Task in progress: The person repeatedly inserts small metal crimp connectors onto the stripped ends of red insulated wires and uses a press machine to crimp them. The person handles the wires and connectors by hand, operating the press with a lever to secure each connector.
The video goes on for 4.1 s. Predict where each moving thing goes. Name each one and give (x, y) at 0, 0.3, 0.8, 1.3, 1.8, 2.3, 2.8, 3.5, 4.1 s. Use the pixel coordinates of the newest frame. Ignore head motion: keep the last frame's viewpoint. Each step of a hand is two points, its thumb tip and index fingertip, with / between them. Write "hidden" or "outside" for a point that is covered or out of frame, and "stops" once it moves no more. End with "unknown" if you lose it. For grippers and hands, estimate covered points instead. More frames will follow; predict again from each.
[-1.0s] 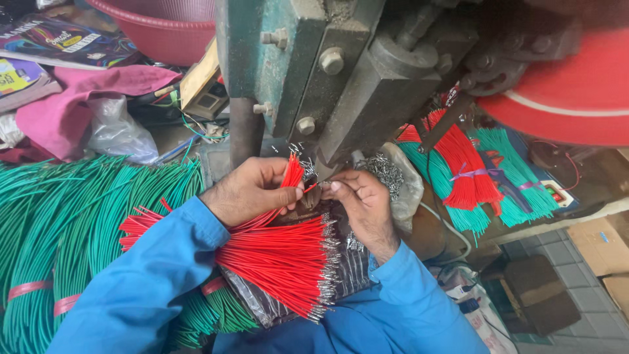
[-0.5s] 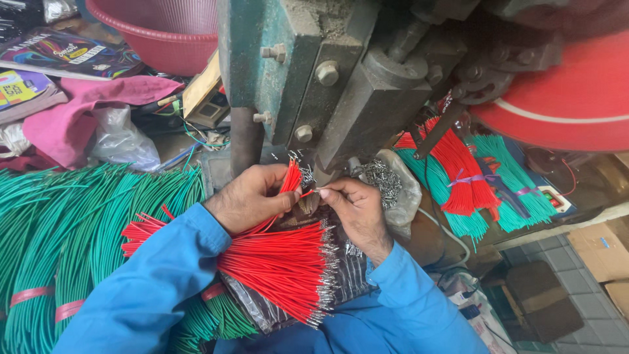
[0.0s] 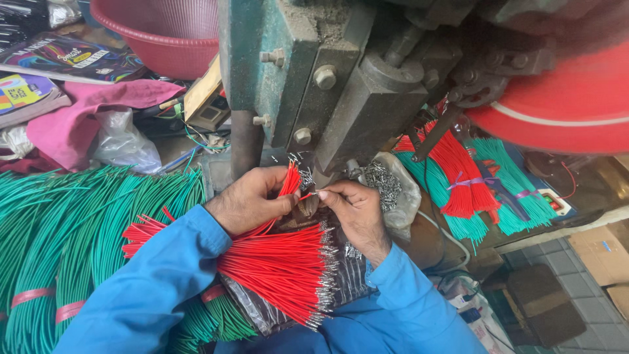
single red wire: (307, 196) (306, 196) (304, 219) (304, 219) (304, 219) hidden hidden hidden hidden
small metal crimp connector: hidden hidden hidden (347, 228) (338, 201) (322, 195) stops
right hand: (323, 196)/(319, 194) (321, 194)/(318, 192) (368, 225)/(361, 218) (352, 229)/(355, 223) (348, 200)/(345, 193) (327, 198)/(324, 195) (328, 198)/(325, 197) (329, 197)/(326, 193) (331, 200)/(328, 192)

